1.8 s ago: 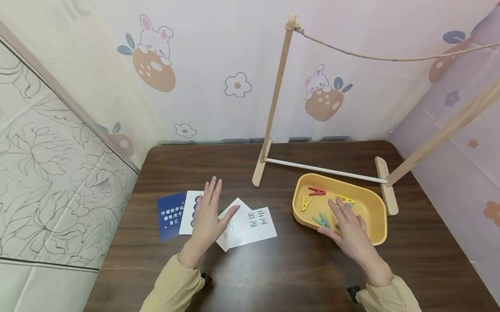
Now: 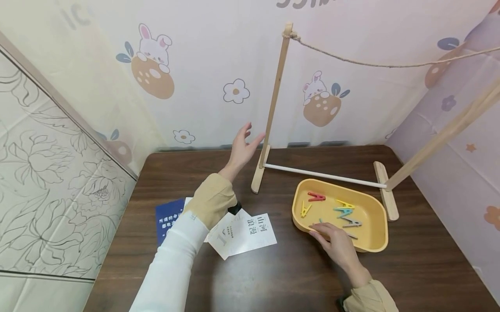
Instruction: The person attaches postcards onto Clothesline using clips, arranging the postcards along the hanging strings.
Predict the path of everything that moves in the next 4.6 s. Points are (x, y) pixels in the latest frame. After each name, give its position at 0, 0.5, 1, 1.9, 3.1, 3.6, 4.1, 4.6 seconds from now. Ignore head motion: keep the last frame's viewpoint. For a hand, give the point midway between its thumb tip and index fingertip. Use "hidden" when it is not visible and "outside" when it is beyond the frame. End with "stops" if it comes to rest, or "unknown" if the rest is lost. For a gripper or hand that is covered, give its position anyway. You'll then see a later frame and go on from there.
wooden clothesline rack: (325, 176) (325, 176) (325, 176) (324, 175) (303, 177) (295, 177) (286, 178) (279, 180)
yellow plastic tray of clips: (340, 215) (340, 215) (337, 215) (335, 215) (323, 213) (318, 212) (312, 213) (308, 214)
left hand: (264, 127) (275, 115) (282, 110) (275, 116) (248, 126) (236, 131) (223, 134) (214, 139)
right hand: (319, 231) (318, 232) (316, 233) (314, 234) (305, 235) (300, 236) (295, 238) (291, 242)

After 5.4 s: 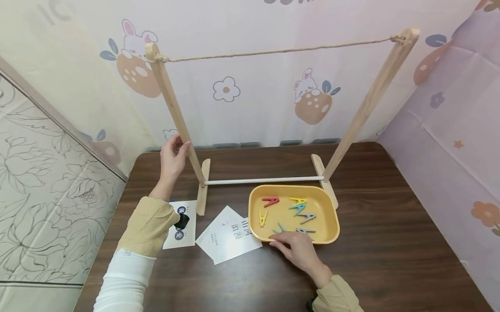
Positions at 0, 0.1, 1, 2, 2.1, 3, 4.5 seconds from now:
left hand: (195, 138) (195, 138) (194, 136) (215, 177) (220, 181) (250, 216) (260, 229)
right hand: (277, 244) (278, 244) (279, 240) (300, 221) (301, 219) (300, 214) (300, 211)

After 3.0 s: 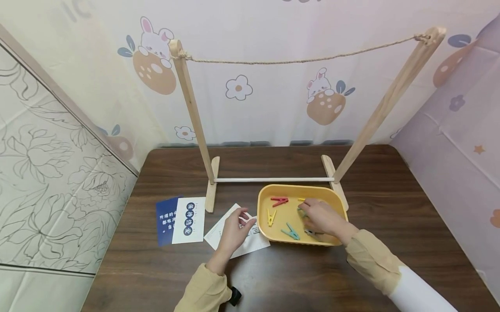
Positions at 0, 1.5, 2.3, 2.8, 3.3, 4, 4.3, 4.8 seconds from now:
left hand: (260, 216) (269, 229) (270, 229) (267, 228) (252, 231) (242, 230) (245, 230) (248, 232)
right hand: (310, 215) (309, 212) (311, 216) (310, 216) (312, 216) (318, 219) stops

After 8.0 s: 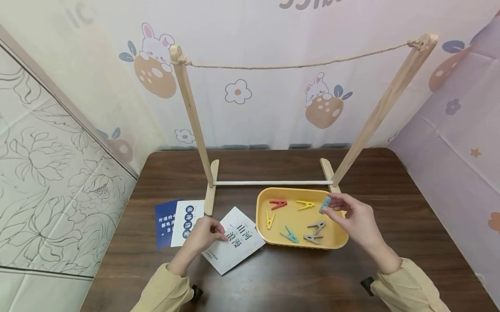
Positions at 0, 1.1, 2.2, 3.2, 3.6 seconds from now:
light blue clothespin: (325, 205) (357, 167) (390, 110) (403, 68) (410, 48)
white postcard with large black characters: (237, 245) (262, 220) (302, 187) (325, 154) (335, 145)
left hand: (232, 238) (254, 215) (288, 186) (311, 157) (320, 148)
right hand: (336, 205) (370, 167) (408, 108) (422, 62) (431, 35)

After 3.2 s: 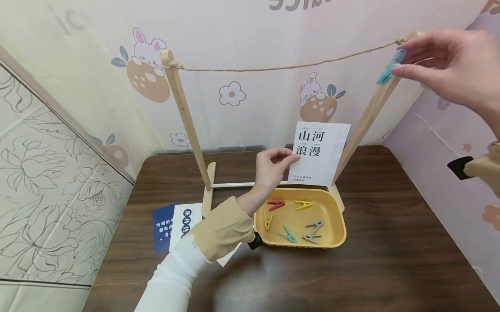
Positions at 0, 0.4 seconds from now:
light blue clothespin: (391, 67) (397, 47)
white postcard with large black characters: (319, 153) (328, 144)
left hand: (305, 156) (314, 147)
right hand: (409, 60) (417, 34)

